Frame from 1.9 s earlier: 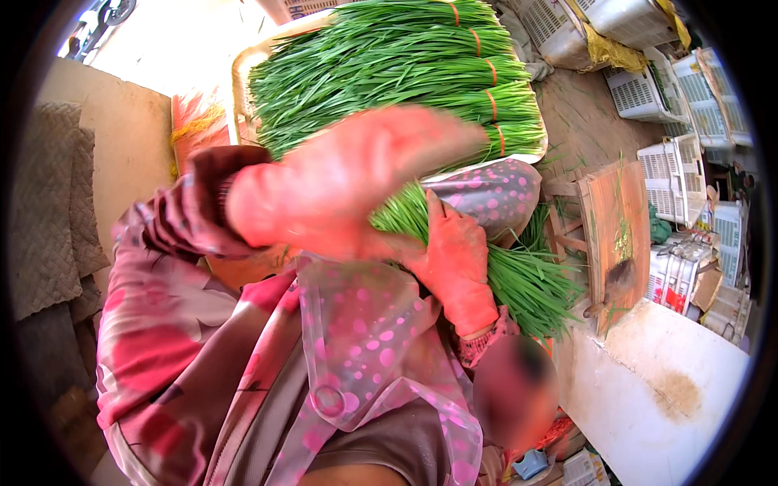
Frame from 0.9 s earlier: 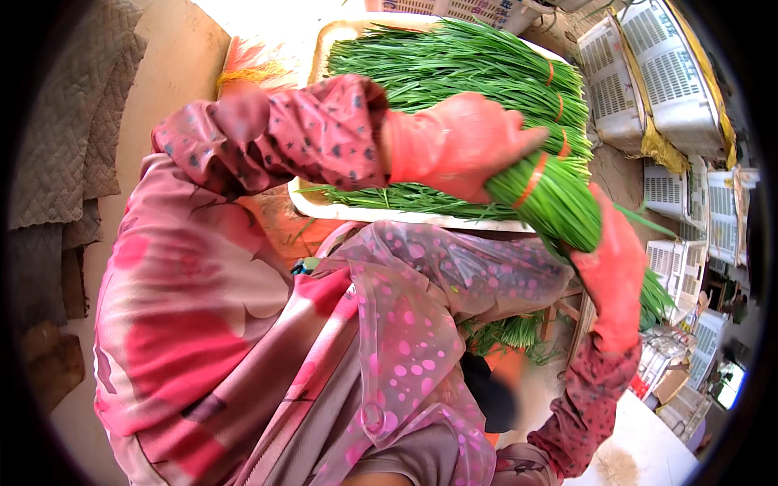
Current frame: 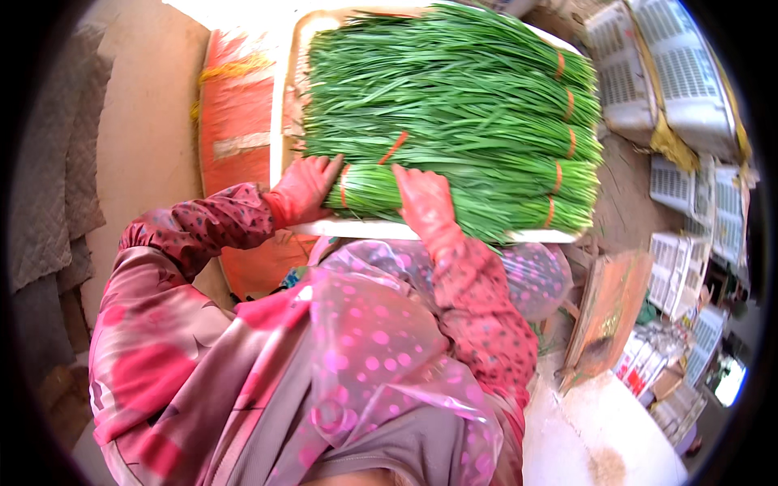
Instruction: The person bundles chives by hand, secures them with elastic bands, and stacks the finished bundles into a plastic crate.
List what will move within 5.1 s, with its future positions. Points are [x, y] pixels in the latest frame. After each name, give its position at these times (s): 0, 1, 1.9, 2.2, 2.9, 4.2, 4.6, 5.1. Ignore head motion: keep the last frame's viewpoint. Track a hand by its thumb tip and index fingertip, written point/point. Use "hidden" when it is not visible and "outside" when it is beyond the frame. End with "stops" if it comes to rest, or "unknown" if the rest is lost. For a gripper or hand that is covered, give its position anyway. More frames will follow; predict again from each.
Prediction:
chive bundle with red tie: hidden hidden [335, 348] [331, 347] [346, 394] [537, 364] [540, 345] [529, 348]
left hand: [331, 207]/[339, 154] [362, 212]/[381, 156] [547, 302]/[570, 301] [559, 283]/[579, 281] [546, 346]/[563, 348] [506, 391]/[548, 345] [517, 371]/[538, 357] [521, 355]/[528, 346]
right hand: [403, 208]/[398, 170] [408, 207]/[413, 212] [305, 411]/[307, 407] [300, 319]/[297, 328] [318, 373]/[323, 365] [538, 379]/[542, 373] [533, 359]/[546, 355] [526, 386]/[530, 374]

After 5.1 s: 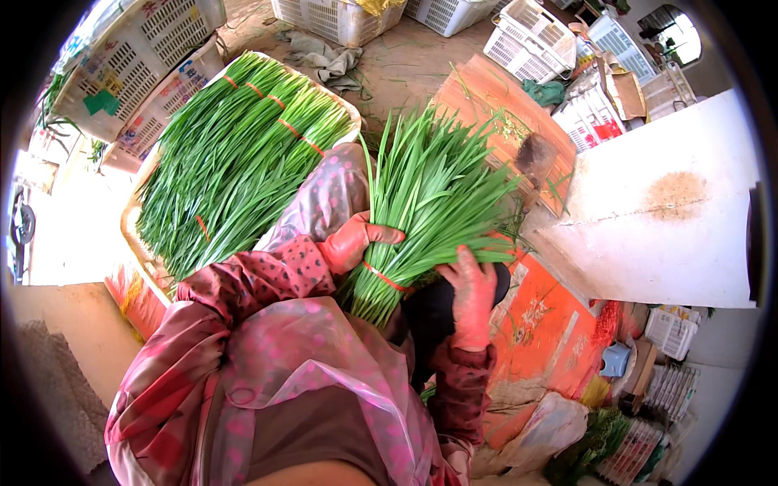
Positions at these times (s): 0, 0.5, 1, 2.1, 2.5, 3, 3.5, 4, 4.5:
chive bundle with red tie: [413, 225] [424, 226] [429, 231] [326, 183] [331, 177] [323, 191] [263, 274] [209, 212] [217, 224]
left hand: [401, 237]/[411, 225] [409, 250]/[423, 237] [419, 258]/[433, 246] [301, 208]/[307, 171] [309, 182]/[314, 169] [287, 215]/[292, 163] [250, 278]/[252, 239] [195, 264]/[183, 225] [210, 282]/[198, 243]
right hand: [462, 249]/[465, 237] [483, 211]/[487, 198] [490, 215]/[493, 208] [461, 208]/[463, 192] [368, 209]/[370, 170] [400, 134]/[406, 85] [279, 231]/[280, 266] [235, 166]/[239, 157] [202, 262]/[199, 242]

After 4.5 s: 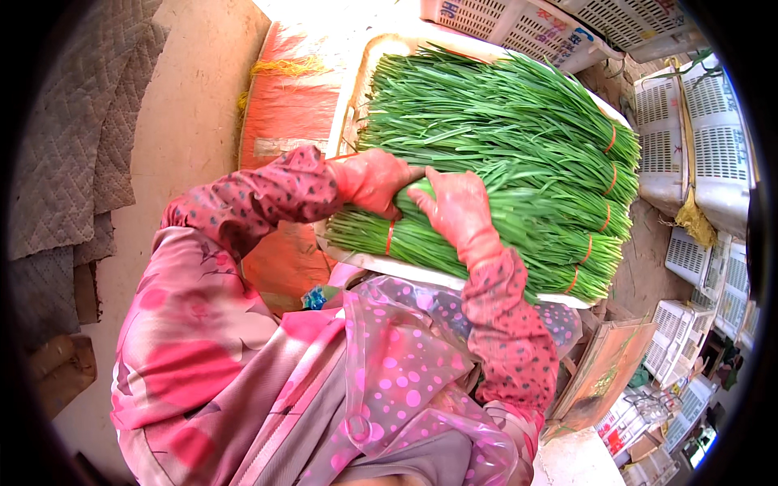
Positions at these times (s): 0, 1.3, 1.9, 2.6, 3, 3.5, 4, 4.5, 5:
chive bundle with red tie: [526, 383] [526, 383] [526, 383] [550, 372] [570, 419] [550, 435] [547, 435] [543, 451] [542, 441]
left hand: [392, 216]/[425, 171] [533, 354]/[558, 369] [545, 340]/[567, 347] [543, 345]/[569, 345] [546, 409]/[556, 387] [526, 407]/[539, 399] [528, 415]/[538, 403] [519, 418]/[528, 410] [516, 419]/[530, 410]
right hand: [411, 198]/[429, 176] [342, 409]/[341, 410] [500, 369]/[522, 374] [520, 380]/[514, 366] [505, 412]/[525, 403] [533, 413]/[538, 406] [528, 418]/[534, 411] [561, 418]/[572, 417] [577, 409]/[580, 406]

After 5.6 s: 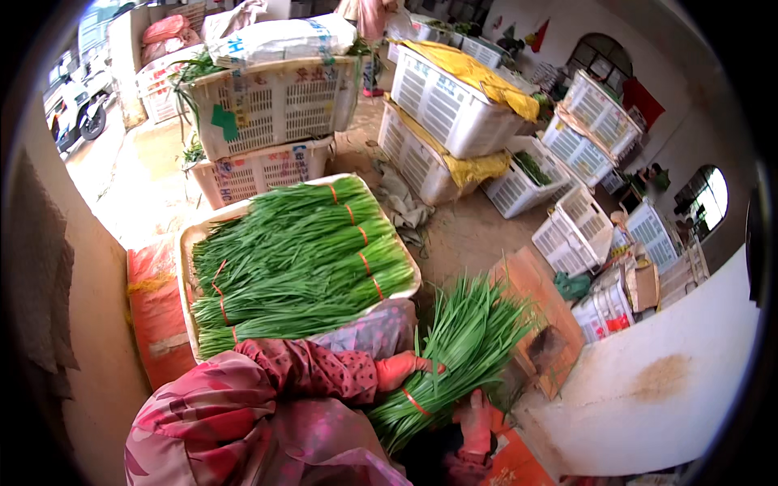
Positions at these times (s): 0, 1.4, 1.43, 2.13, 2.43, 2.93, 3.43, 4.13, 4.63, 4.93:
chive bundle with red tie: [452, 362] [438, 371] [439, 370] [432, 368] [433, 367] [436, 369] [430, 369] [429, 368] [435, 372] [431, 364]
left hand: [442, 368]/[449, 370] [430, 367]/[443, 355] [430, 368]/[443, 355] [426, 373]/[441, 358] [424, 373]/[439, 359] [425, 374]/[440, 360] [422, 375]/[438, 359] [416, 372]/[429, 357] [427, 376]/[439, 359] [423, 368]/[434, 354]
right hand: [475, 390]/[471, 374] [484, 392]/[496, 384] [487, 392]/[498, 384] [437, 372]/[450, 366] [434, 371]/[446, 368] [497, 382]/[495, 378] [436, 375]/[468, 365] [441, 386]/[464, 375] [505, 366]/[542, 363] [494, 382]/[506, 368]

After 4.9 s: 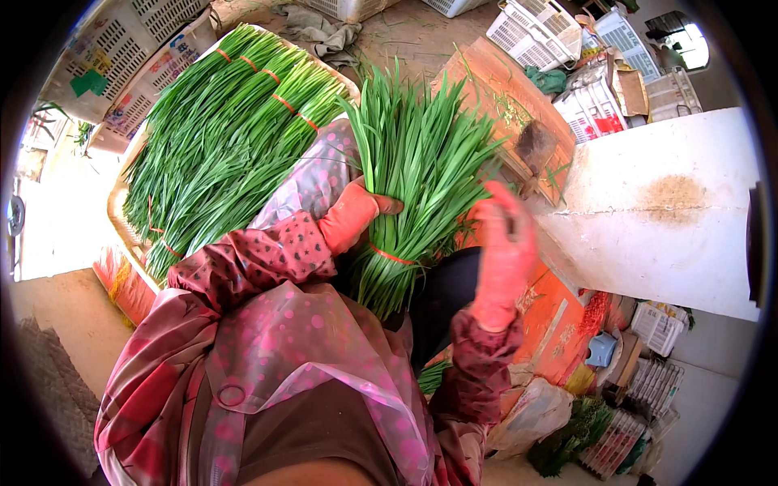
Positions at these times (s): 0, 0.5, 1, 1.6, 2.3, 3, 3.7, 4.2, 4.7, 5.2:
left hand: [402, 205]/[411, 182] [407, 212]/[416, 185] [408, 214]/[418, 186] [407, 177]/[410, 157] [429, 212]/[428, 177] [430, 213]/[431, 183] [432, 215]/[440, 187] [412, 190]/[418, 172] [400, 173]/[408, 161] [403, 179]/[410, 165]
right hand: [497, 206]/[508, 185] [447, 201]/[441, 180] [462, 190]/[466, 185] [432, 213]/[433, 200] [467, 182]/[469, 159] [458, 183]/[451, 167] [460, 178]/[462, 166] [422, 230]/[437, 221] [539, 240]/[551, 230] [498, 209]/[507, 206]

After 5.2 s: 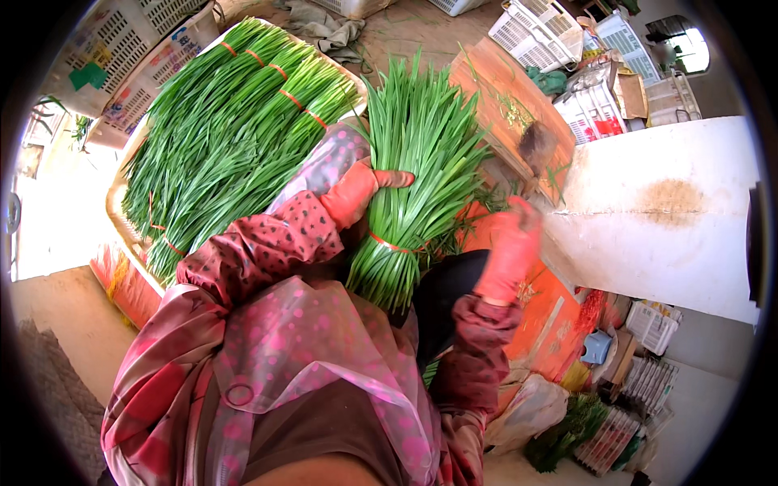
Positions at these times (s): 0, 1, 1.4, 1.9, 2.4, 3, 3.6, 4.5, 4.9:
chive bundle with red tie: [410, 188] [431, 206] [431, 205] [425, 203] [417, 198] [425, 195] [424, 201] [424, 194] [429, 198]
left hand: [413, 179]/[418, 165] [432, 214]/[429, 173] [434, 213]/[444, 184] [432, 212]/[441, 187] [418, 191]/[424, 172] [412, 176]/[419, 161] [416, 189]/[425, 172] [425, 183]/[422, 157] [424, 192]/[434, 165]
right hand: [503, 210]/[511, 206] [525, 226]/[533, 217] [480, 207]/[474, 195] [458, 184]/[456, 184] [476, 198]/[466, 198] [474, 234]/[487, 217] [483, 220]/[486, 217] [431, 198]/[449, 183] [465, 196]/[475, 182]

